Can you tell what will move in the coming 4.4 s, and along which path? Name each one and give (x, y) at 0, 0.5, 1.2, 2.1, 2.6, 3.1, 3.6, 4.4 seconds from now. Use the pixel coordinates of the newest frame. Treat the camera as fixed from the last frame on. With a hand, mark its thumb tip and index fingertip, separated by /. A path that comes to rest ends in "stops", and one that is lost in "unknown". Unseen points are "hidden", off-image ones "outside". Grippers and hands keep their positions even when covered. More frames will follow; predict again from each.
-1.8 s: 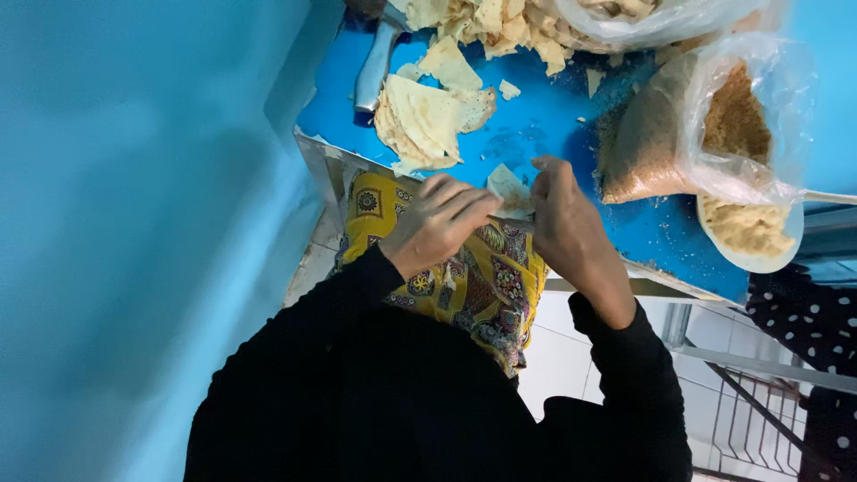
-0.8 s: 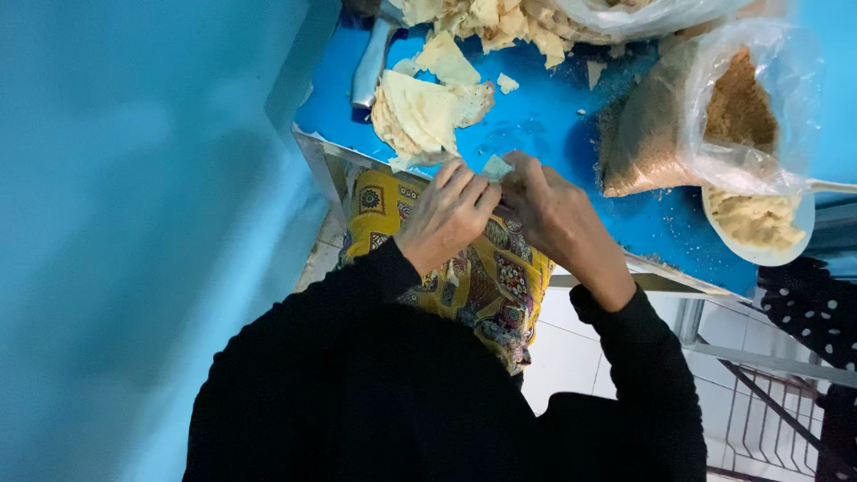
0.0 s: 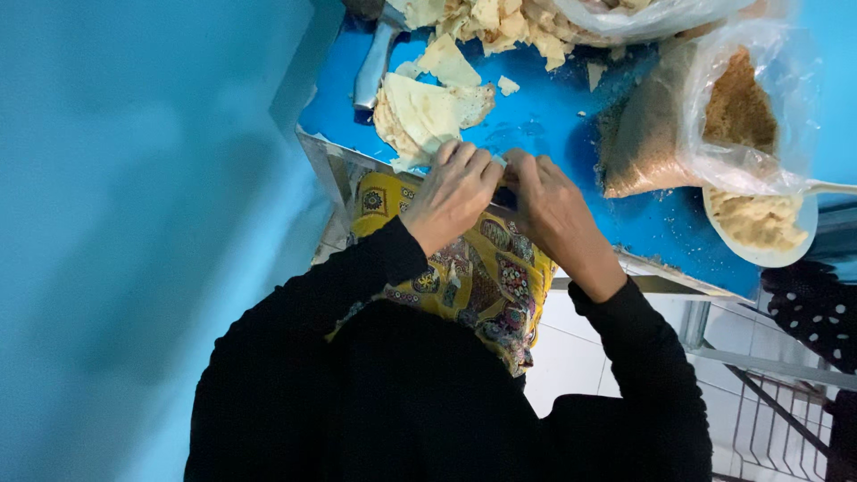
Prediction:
triangular pastry wrapper: (424, 111) (424, 111) (426, 116) (497, 169) (501, 189) (502, 182) (497, 152) (495, 183)
left hand: (484, 183)/(490, 172) (480, 197)/(484, 186) (427, 155)/(425, 134) (479, 219)/(489, 187) (479, 210)/(485, 187) (491, 185)/(491, 178) (481, 159)/(482, 143) (464, 202)/(483, 192)
right hand: (509, 186)/(509, 159) (515, 199)/(510, 160) (522, 152)/(513, 108) (587, 199)/(582, 160) (726, 261)/(732, 231) (702, 252)/(724, 239) (556, 185)/(575, 143) (521, 180)/(494, 148)

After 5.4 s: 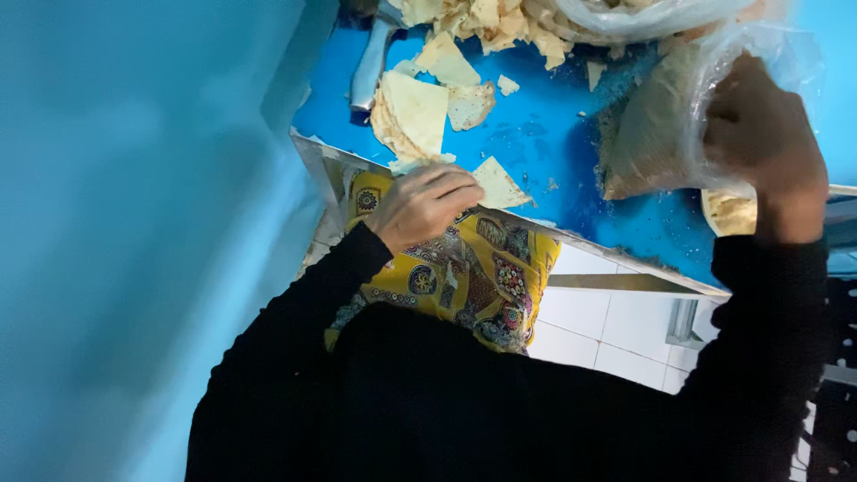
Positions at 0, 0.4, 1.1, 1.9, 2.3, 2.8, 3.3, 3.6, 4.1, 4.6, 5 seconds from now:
triangular pastry wrapper: (497, 186) (491, 185) (489, 181) (484, 175) (483, 174) (481, 174) (482, 173) (483, 163) (486, 164) stops
left hand: (470, 201)/(478, 193) (463, 198)/(467, 196) (472, 200)/(469, 194) (469, 190)/(466, 185) (467, 189)/(463, 182) (465, 205)/(471, 190) (467, 176)/(471, 180) (469, 182)/(474, 172) (475, 153)/(476, 160) (471, 188)/(464, 178) (462, 201)/(454, 185)
right hand: (706, 122)/(721, 83) (531, 165)/(542, 136) (502, 211)/(510, 184) (501, 207)/(511, 177) (517, 190)/(513, 166) (505, 196)/(499, 170) (492, 186)/(494, 125) (506, 185)/(495, 137) (488, 174)/(486, 112) (491, 190)/(495, 138) (502, 209)/(495, 161)

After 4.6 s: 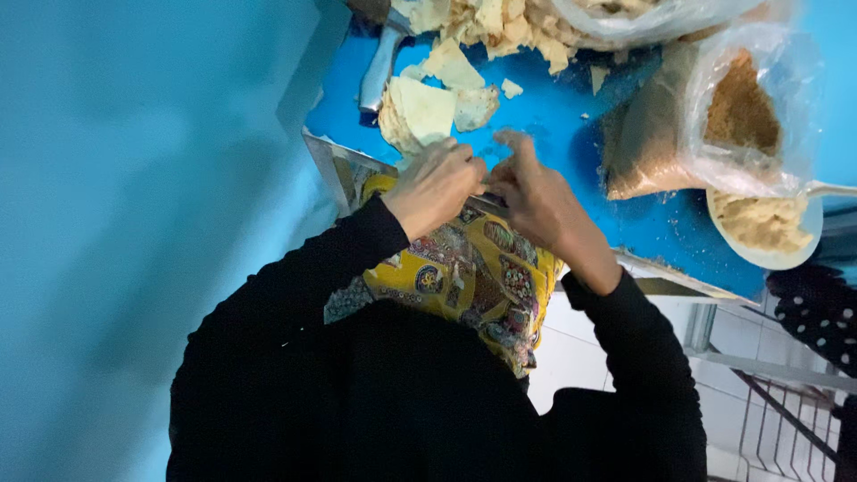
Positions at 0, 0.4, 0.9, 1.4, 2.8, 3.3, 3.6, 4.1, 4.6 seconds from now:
triangular pastry wrapper: (423, 108) (423, 108) (426, 112) (417, 108) (500, 181) stops
left hand: (476, 188)/(469, 179) (466, 201)/(459, 185) (423, 144)/(417, 111) (412, 147)/(397, 113) (472, 199)/(481, 193) (472, 203)/(478, 196) stops
right hand: (495, 190)/(499, 139) (506, 208)/(498, 161) (495, 158)/(500, 107) (440, 143)/(428, 93) (725, 255)/(740, 232) (528, 198)/(501, 167) (516, 175)/(496, 143) (510, 174)/(483, 146) (717, 158)/(689, 144)

